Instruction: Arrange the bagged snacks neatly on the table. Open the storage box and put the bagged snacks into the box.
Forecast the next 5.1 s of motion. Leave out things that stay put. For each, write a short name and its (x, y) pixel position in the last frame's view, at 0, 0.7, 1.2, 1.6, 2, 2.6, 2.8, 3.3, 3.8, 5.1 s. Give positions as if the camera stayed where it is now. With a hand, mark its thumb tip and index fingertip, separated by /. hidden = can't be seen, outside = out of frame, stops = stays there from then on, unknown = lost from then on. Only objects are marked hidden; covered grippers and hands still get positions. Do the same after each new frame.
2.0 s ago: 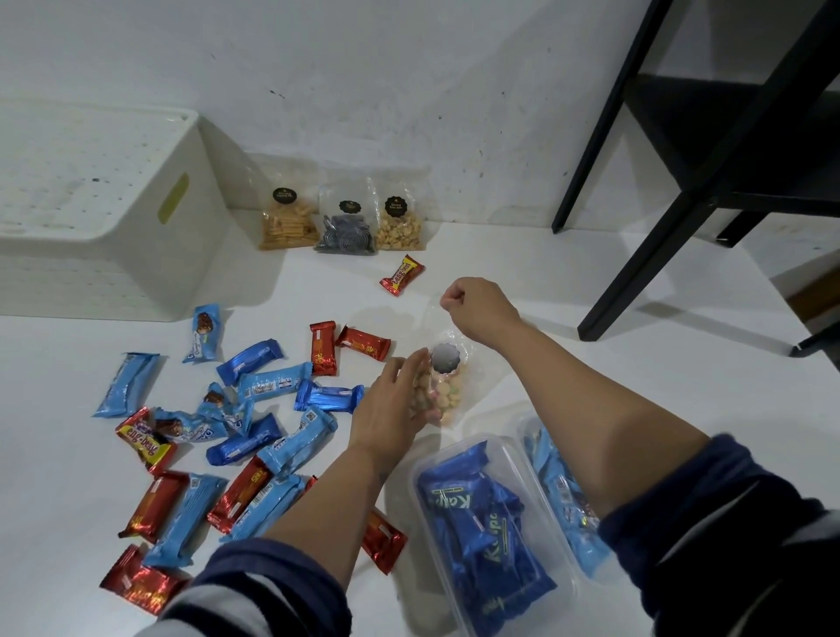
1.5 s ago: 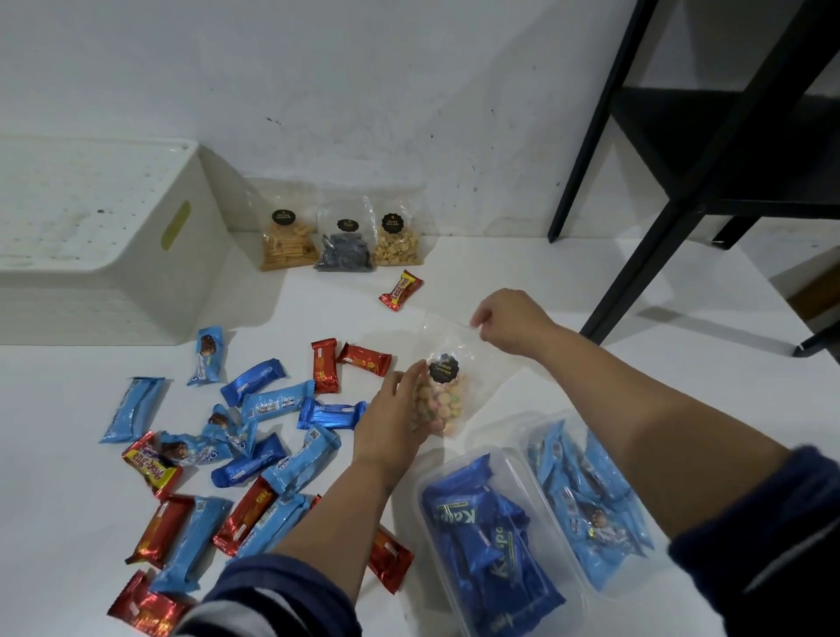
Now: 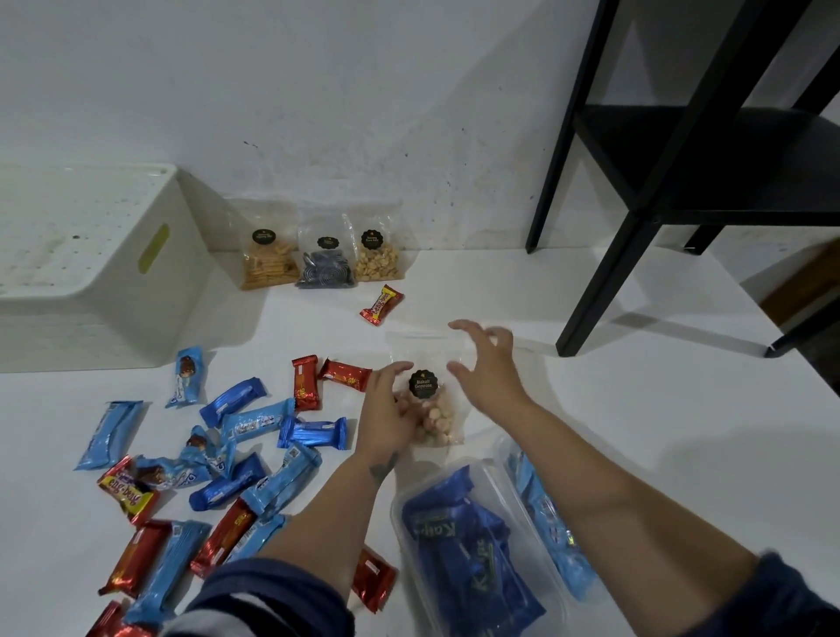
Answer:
clear bag of pastel snacks: (428, 402) (441, 274) (427, 252) stops
white perforated box lid: (59, 230) (59, 230) (59, 230) (59, 230) (59, 230) (59, 230) (59, 230) (94, 246) (66, 235) (1, 511)
left hand: (417, 404)/(417, 363) (445, 422)/(419, 358) (446, 424)/(422, 358) (417, 395)/(418, 373) (294, 385)/(306, 366) outside outside outside outside outside
right hand: (452, 361)/(447, 324) (462, 262)/(449, 225) (449, 255)/(438, 216) (443, 346)/(443, 325) (380, 403)/(394, 372) outside/(42, 339) outside/(31, 265) (50, 244)/(134, 224) outside/(88, 187) outside/(24, 497)

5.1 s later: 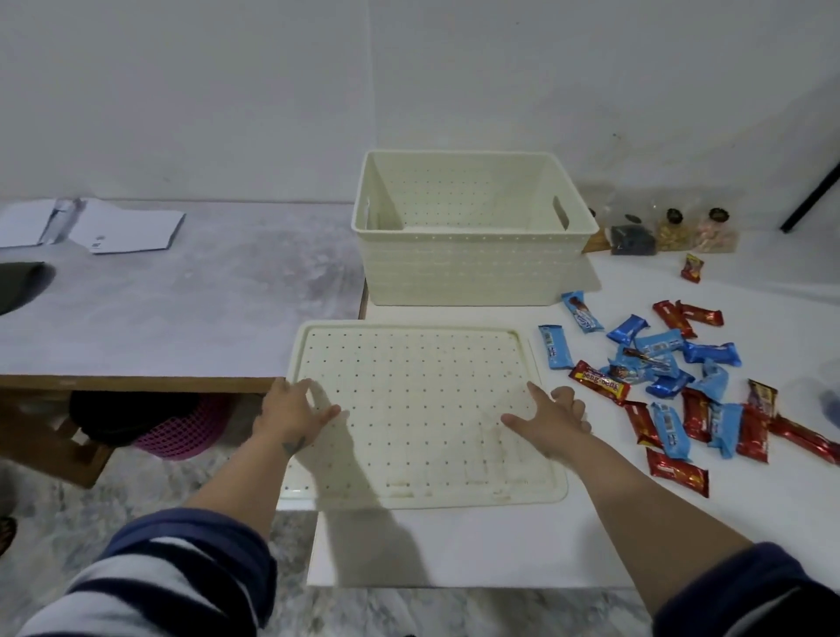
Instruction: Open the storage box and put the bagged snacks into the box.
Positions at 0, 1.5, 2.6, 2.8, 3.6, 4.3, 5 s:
clear bag of orange snack sticks: (595, 236) (593, 226) (479, 180) (433, 202) (407, 212) stops
clear bag of dark striped snacks: (631, 234) (624, 236) (551, 169) (499, 206) (443, 226) (437, 220) (437, 220)
white perforated box lid: (420, 412) hidden (527, 330) stops
left hand: (337, 404)/(307, 378) (597, 227)/(583, 203) (488, 184)/(463, 147) (438, 206)/(423, 172) (396, 216)/(398, 191) (577, 166)/(577, 159) (676, 235)/(658, 214)
right hand: (500, 413)/(531, 381) (647, 231)/(640, 214) (577, 154)/(571, 126) (527, 190)/(512, 169) (460, 220)/(460, 195) (617, 176)/(609, 164) (738, 231)/(724, 214)

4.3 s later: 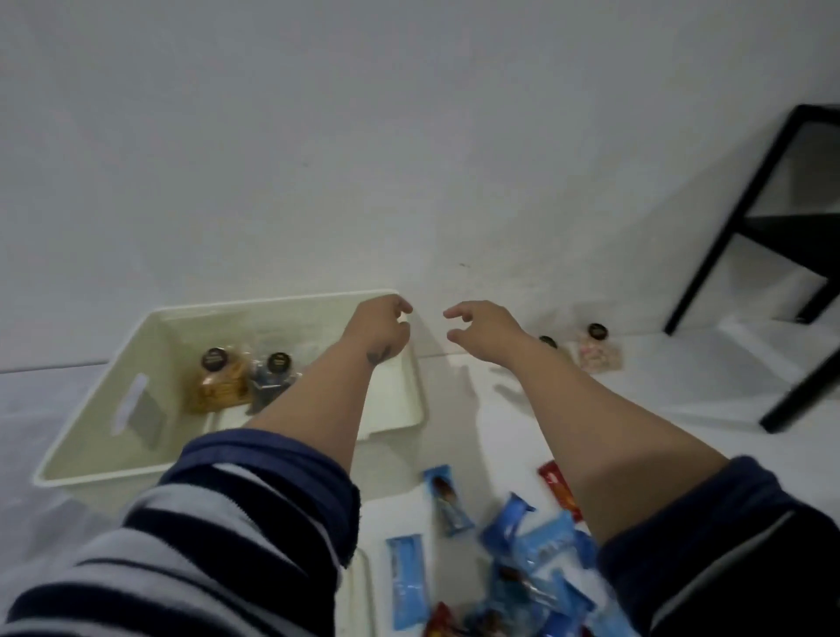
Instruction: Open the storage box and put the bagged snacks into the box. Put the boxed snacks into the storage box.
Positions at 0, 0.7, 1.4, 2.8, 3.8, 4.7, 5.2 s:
clear bag of pastel snacks: (598, 347) (590, 348) (580, 334) (353, 369) (359, 354) stops
clear bag of yellow nuts: (550, 344) (550, 358) (527, 351) (311, 379) (307, 367) stops
left hand: (403, 321)/(407, 307) (555, 362)/(533, 336) (513, 360)/(508, 320) (285, 382)/(304, 347) (740, 520)/(695, 480) outside/(766, 576) outside/(809, 572)
right hand: (451, 331)/(444, 312) (618, 349)/(601, 328) (604, 338)/(594, 302) (363, 363)/(361, 345) outside/(797, 477) outside outside

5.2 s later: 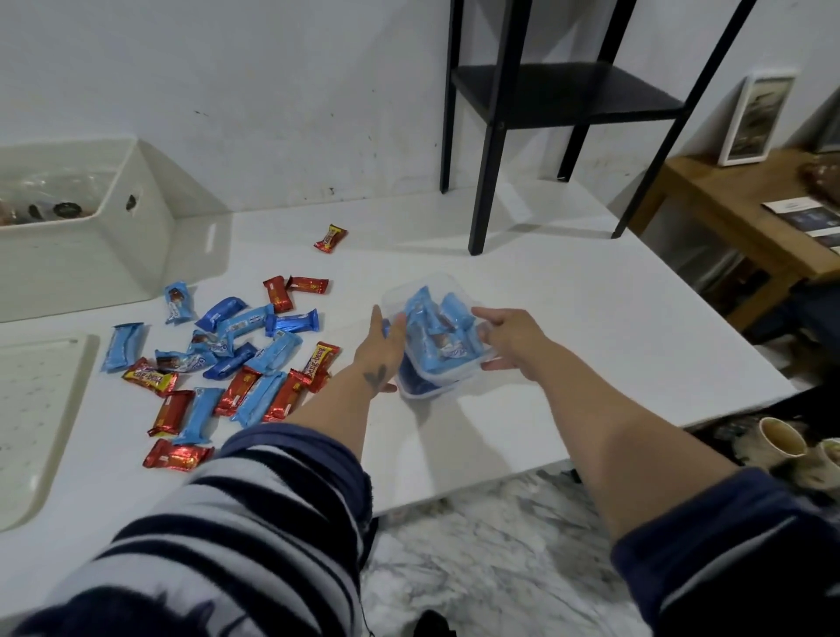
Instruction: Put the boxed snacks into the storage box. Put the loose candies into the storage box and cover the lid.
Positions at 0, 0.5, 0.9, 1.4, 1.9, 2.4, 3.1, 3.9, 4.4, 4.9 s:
clear tub of dark blue packets: (420, 381) (427, 378) (349, 330) (19, 195) outside hidden hidden hidden hidden hidden
clear tub of light blue packets: (441, 331) (425, 335) (346, 282) (37, 145) (19, 179) (66, 226) (82, 221) (85, 215) stops
handful of blue, red and yellow candies: (177, 414) (177, 414) (177, 414) (177, 414) (177, 414) (177, 414) (177, 414) (177, 414) (188, 412) (182, 379)
handful of blue and red candies: (280, 381) (280, 381) (280, 381) (280, 381) (280, 381) (280, 381) (280, 381) (280, 381) (285, 387) (265, 368)
left hand: (404, 313)/(374, 306) (410, 331)/(366, 304) (325, 269)/(283, 243) (4, 123)/outside outside (49, 244)/(32, 204) (56, 219)/(57, 194) (158, 325)/(161, 303) (225, 427)/(194, 379) (212, 391)/(213, 342)
right hand: (485, 331)/(472, 310) (433, 320)/(440, 293) (351, 262)/(368, 231) (39, 122)/(88, 92) (22, 169)/(69, 139) (73, 213)/(82, 183) (76, 194)/(94, 162) (203, 332)/(220, 310) (263, 419)/(284, 347) (236, 386)/(244, 340)

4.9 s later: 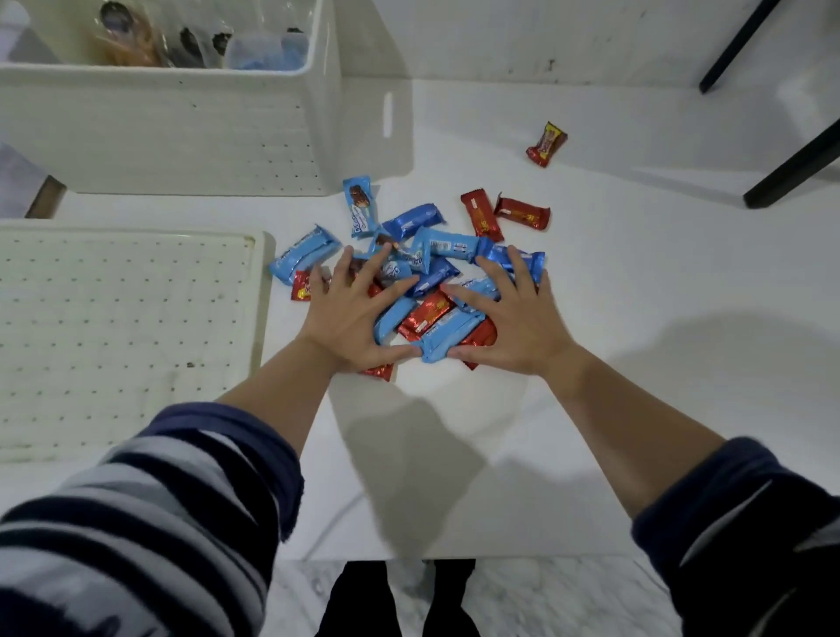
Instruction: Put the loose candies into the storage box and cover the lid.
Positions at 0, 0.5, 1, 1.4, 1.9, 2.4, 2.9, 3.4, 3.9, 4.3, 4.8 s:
handful of blue, red and yellow candies: (367, 311) (372, 314) (359, 278) (205, 84) outside (137, 105) (137, 105) (137, 105) (137, 105) hidden hidden
handful of blue and red candies: (470, 322) (471, 315) (481, 268) (393, 71) outside (196, 110) (196, 110) (196, 110) hidden hidden hidden
handful of red and light blue candies: hidden (482, 222) (482, 222) (482, 222) (482, 222) (482, 222) (482, 222) (482, 222) (482, 222) (469, 222) (452, 242)
left hand: (418, 345)/(411, 274) (404, 306)/(407, 277) (374, 270)/(378, 226) (188, 28)/outside outside outside/(96, 48) outside (415, 28)/(415, 31) (405, 200)/(400, 188) (402, 236)/(386, 202) (411, 254)/(411, 214)
right hand: (449, 346)/(449, 280) (472, 336)/(471, 307) (494, 290)/(488, 259) (398, 91)/(391, 48) outside (118, 30)/(125, 34) outside (487, 36)/(487, 55) (509, 169)/(516, 157) (442, 239)/(452, 204) (422, 289)/(437, 234)

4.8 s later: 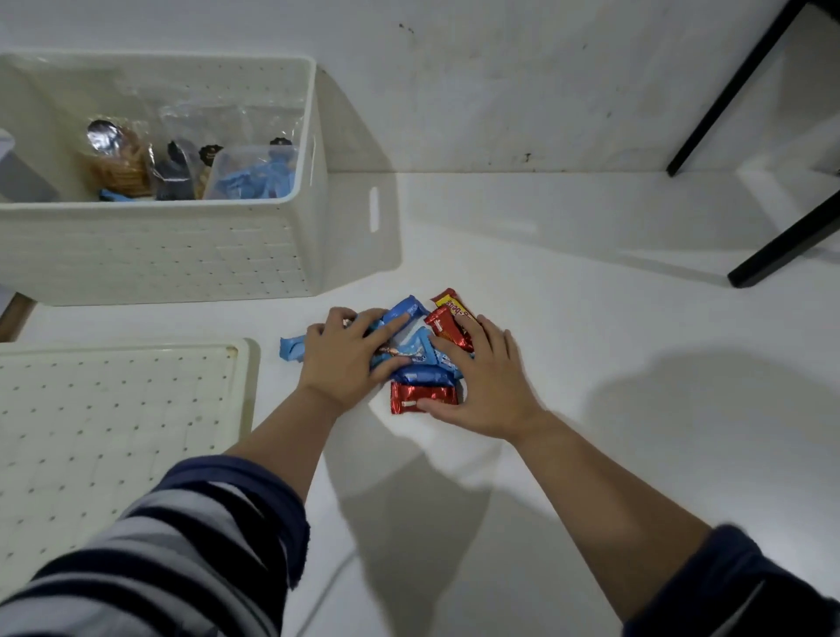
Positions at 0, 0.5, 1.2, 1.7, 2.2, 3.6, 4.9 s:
handful of blue candies: (367, 339) (371, 344) (382, 290) outside (44, 127) hidden hidden
handful of red and light blue candies: (446, 341) (450, 343) (463, 297) (257, 46) (138, 195) hidden hidden
dark blue wrapped candy: (424, 376) (438, 360) (411, 401) (411, 401) hidden (349, 300) hidden
left hand: (405, 356)/(402, 313) (382, 355)/(370, 340) (394, 292)/(387, 275) outside (67, 113)/(73, 104) (137, 245)/(93, 164) outside
right hand: (418, 398)/(431, 333) (443, 375)/(438, 340) (460, 328)/(457, 293) (265, 105)/(248, 49) (76, 182)/(97, 112) (350, 313)/(343, 273) (91, 429)/(137, 375)

